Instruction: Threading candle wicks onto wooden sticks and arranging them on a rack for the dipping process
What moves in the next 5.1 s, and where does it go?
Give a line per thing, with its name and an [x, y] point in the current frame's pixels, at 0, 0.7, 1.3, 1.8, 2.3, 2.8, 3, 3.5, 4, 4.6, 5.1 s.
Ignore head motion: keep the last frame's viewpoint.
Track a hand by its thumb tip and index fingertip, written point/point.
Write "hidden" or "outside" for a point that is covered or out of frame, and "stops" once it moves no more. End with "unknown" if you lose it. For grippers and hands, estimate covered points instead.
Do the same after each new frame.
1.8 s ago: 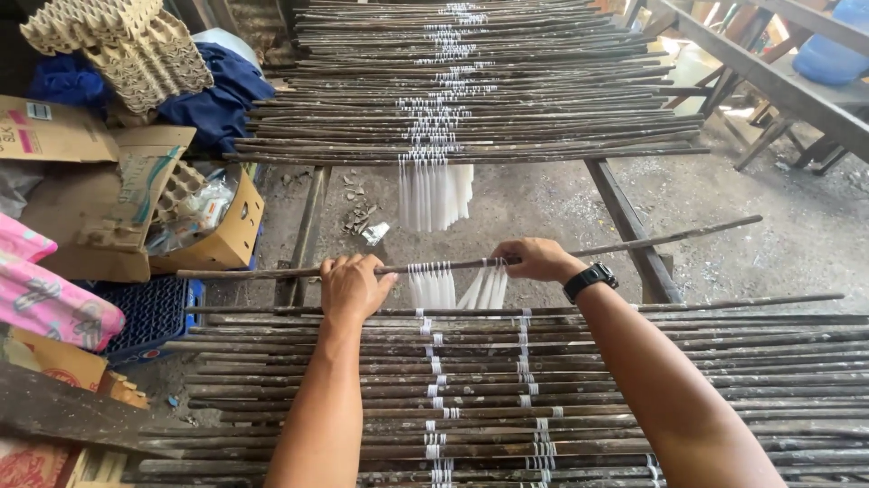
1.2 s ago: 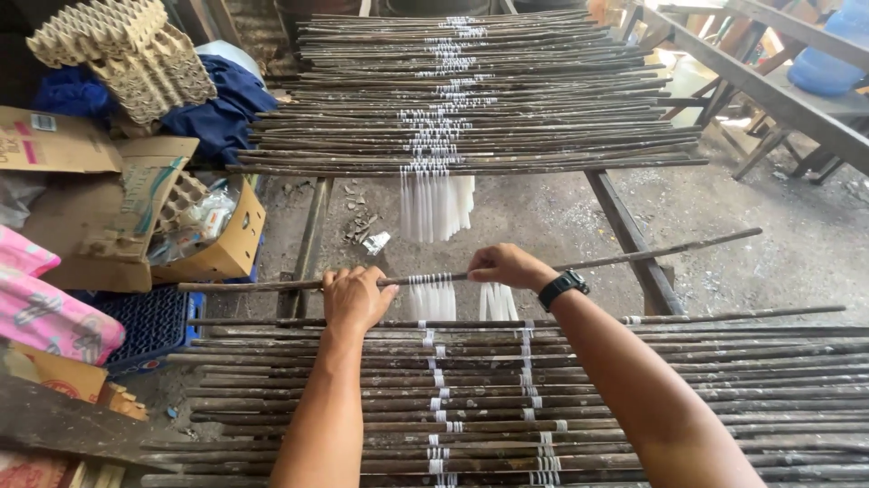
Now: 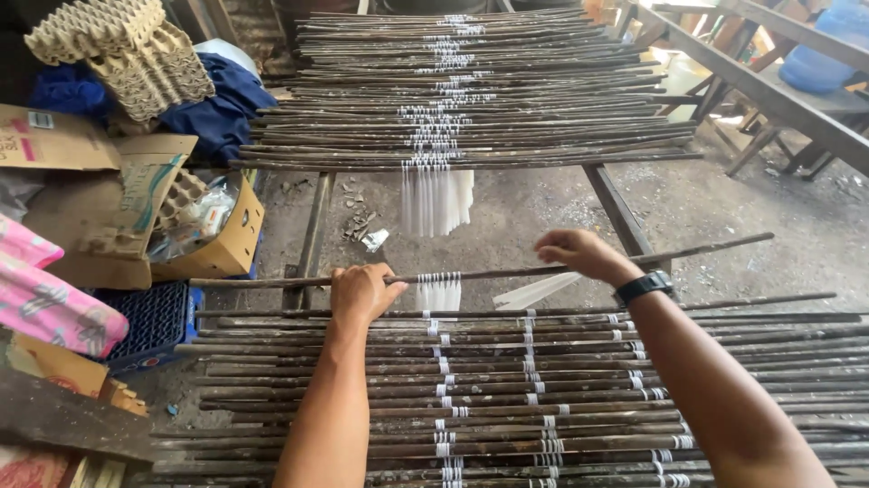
wooden stick with white wicks: [483, 274] [492, 271] [490, 271] [491, 271] [495, 271] [500, 272] [492, 272] [493, 274] [495, 275] [499, 279] [493, 292]
left hand: [402, 286]/[393, 282] [399, 285]/[389, 284] [398, 286]/[389, 285] [401, 285]/[392, 283] [401, 286]/[390, 283] [401, 287]/[390, 284] [402, 287]/[392, 285] [404, 289]/[394, 287] [406, 288]/[395, 288] [435, 291]/[445, 274] [415, 271]/[412, 273]
right hand: [540, 253]/[535, 251] [440, 290]/[442, 277] [442, 280]/[441, 279] [443, 278]/[438, 275] [437, 289]/[441, 279] [451, 285]/[459, 280] [480, 285]/[485, 278] [477, 284]/[478, 275] [506, 281]/[514, 275] [516, 283]/[516, 275] [547, 288]/[538, 280]

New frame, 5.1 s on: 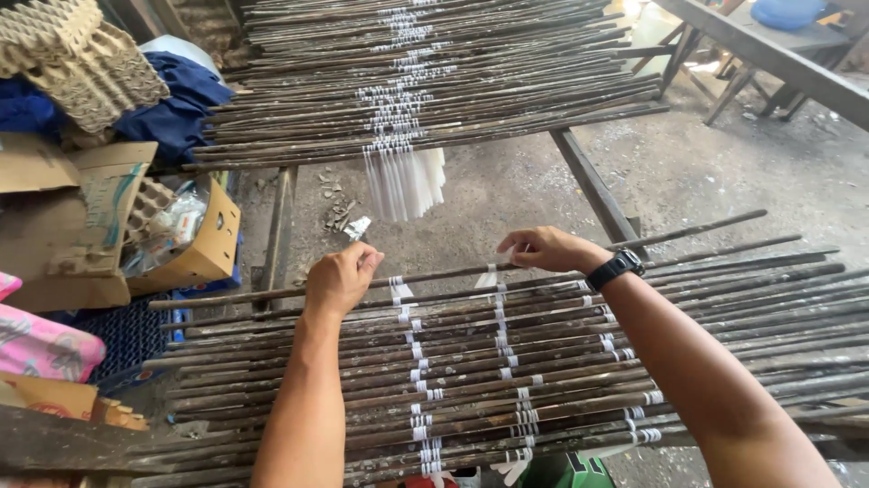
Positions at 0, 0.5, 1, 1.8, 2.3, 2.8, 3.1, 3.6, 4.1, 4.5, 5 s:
wooden stick with white wicks: [464, 271] [470, 286] stops
wooden stick with white wicks: [428, 145] [428, 145] [428, 145] [433, 144] [437, 166] [444, 235] [453, 242] stops
left hand: [378, 260]/[378, 261] [390, 273]/[390, 277] [392, 277]/[390, 280] [401, 276]/[391, 282] [393, 276]/[386, 282] [359, 243]/[345, 224] [373, 270]/[366, 261] stops
right hand: [513, 262]/[505, 254] [606, 265]/[602, 266] [574, 271]/[577, 274] [418, 178]/[411, 147] [432, 184]/[425, 166] [448, 237]/[439, 230] [452, 249]/[445, 239] [448, 253]/[441, 242] [447, 257]/[441, 246] [445, 254]/[437, 244] [431, 258]/[432, 247]

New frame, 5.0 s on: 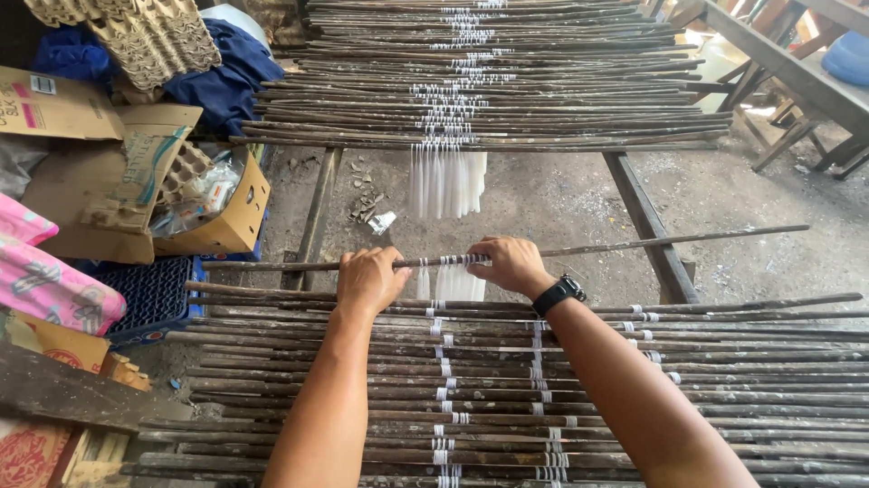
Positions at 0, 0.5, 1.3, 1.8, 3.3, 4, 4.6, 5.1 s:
wooden stick with white wicks: [502, 256] [498, 256] [498, 261] [494, 270] [512, 266] [520, 266] stops
right hand: [470, 271]/[472, 259] [472, 267]/[474, 257] [482, 269]/[489, 260] [589, 276]/[595, 265] [477, 286]/[475, 268] [467, 283]/[467, 270] [465, 284]/[465, 266] [457, 281]/[463, 268]

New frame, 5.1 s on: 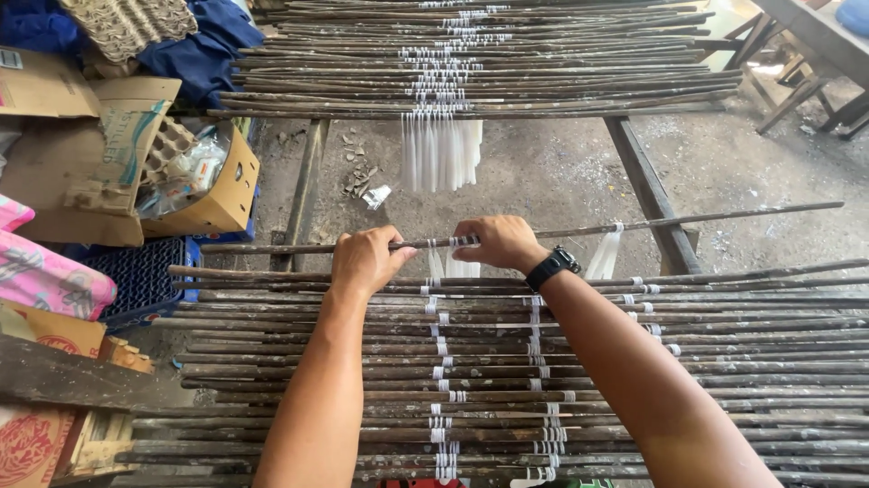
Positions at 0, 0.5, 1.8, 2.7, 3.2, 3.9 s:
wooden stick with white wicks: [521, 236] [521, 236] [524, 235] [528, 237] [524, 234] [534, 248]
right hand: [453, 255]/[459, 241] [462, 251]/[467, 239] [470, 250]/[454, 243] [462, 240]/[464, 243] [477, 242]/[482, 241] [529, 253]/[532, 254]

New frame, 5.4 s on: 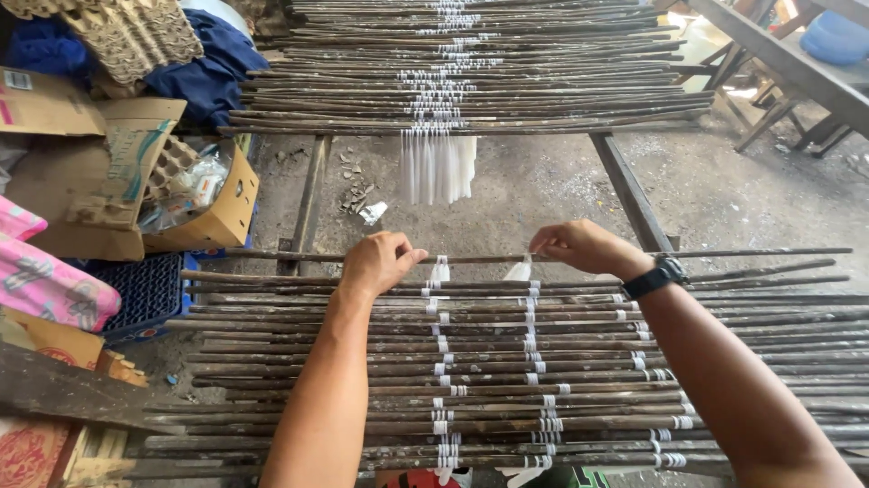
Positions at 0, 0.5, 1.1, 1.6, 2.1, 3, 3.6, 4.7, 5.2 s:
wooden stick with white wicks: [532, 258] [517, 270] [508, 281] [508, 281] [508, 281] [508, 281] hidden hidden hidden
wooden stick with white wicks: [468, 131] [468, 131] [468, 131] [468, 126] [453, 147] [490, 234] [495, 228] [500, 232] [505, 231]
left hand: [422, 257]/[412, 262] [425, 250]/[409, 262] [431, 262]/[415, 271] [429, 258]/[412, 268] [436, 258]/[418, 267] [401, 249]/[394, 241] stops
right hand: [540, 252]/[531, 250] [644, 264]/[635, 263] [558, 215]/[556, 206] [462, 162]/[460, 122] [471, 181]/[469, 146] [503, 242]/[505, 238] [460, 244]/[461, 233] [492, 232]/[489, 231] [491, 231]/[496, 236]

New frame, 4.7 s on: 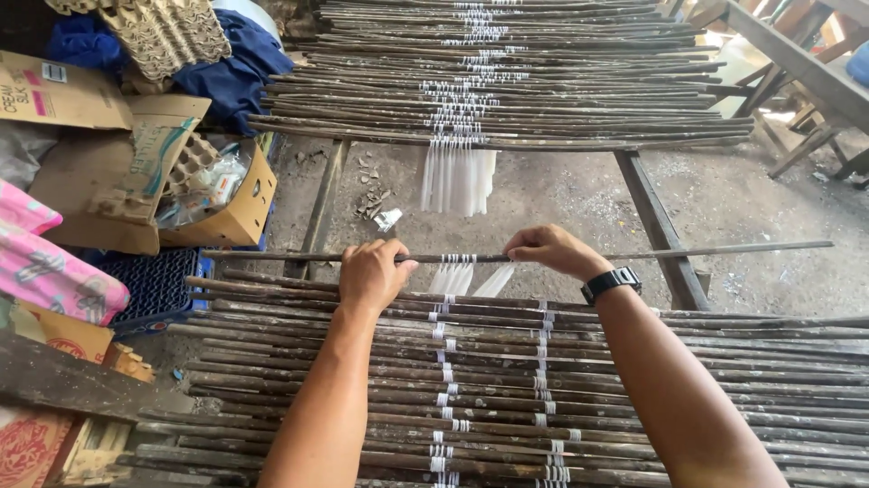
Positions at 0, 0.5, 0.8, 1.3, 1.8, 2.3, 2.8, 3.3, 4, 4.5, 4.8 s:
right hand: [508, 256]/[504, 255] [507, 255]/[512, 260] [508, 254]/[512, 263] [508, 253]/[509, 262] [508, 252]/[510, 265] [506, 252]/[506, 265] [507, 259]/[507, 264] [509, 263]/[514, 264] [620, 273]/[624, 274] [630, 277]/[626, 276] [552, 262]/[548, 253]

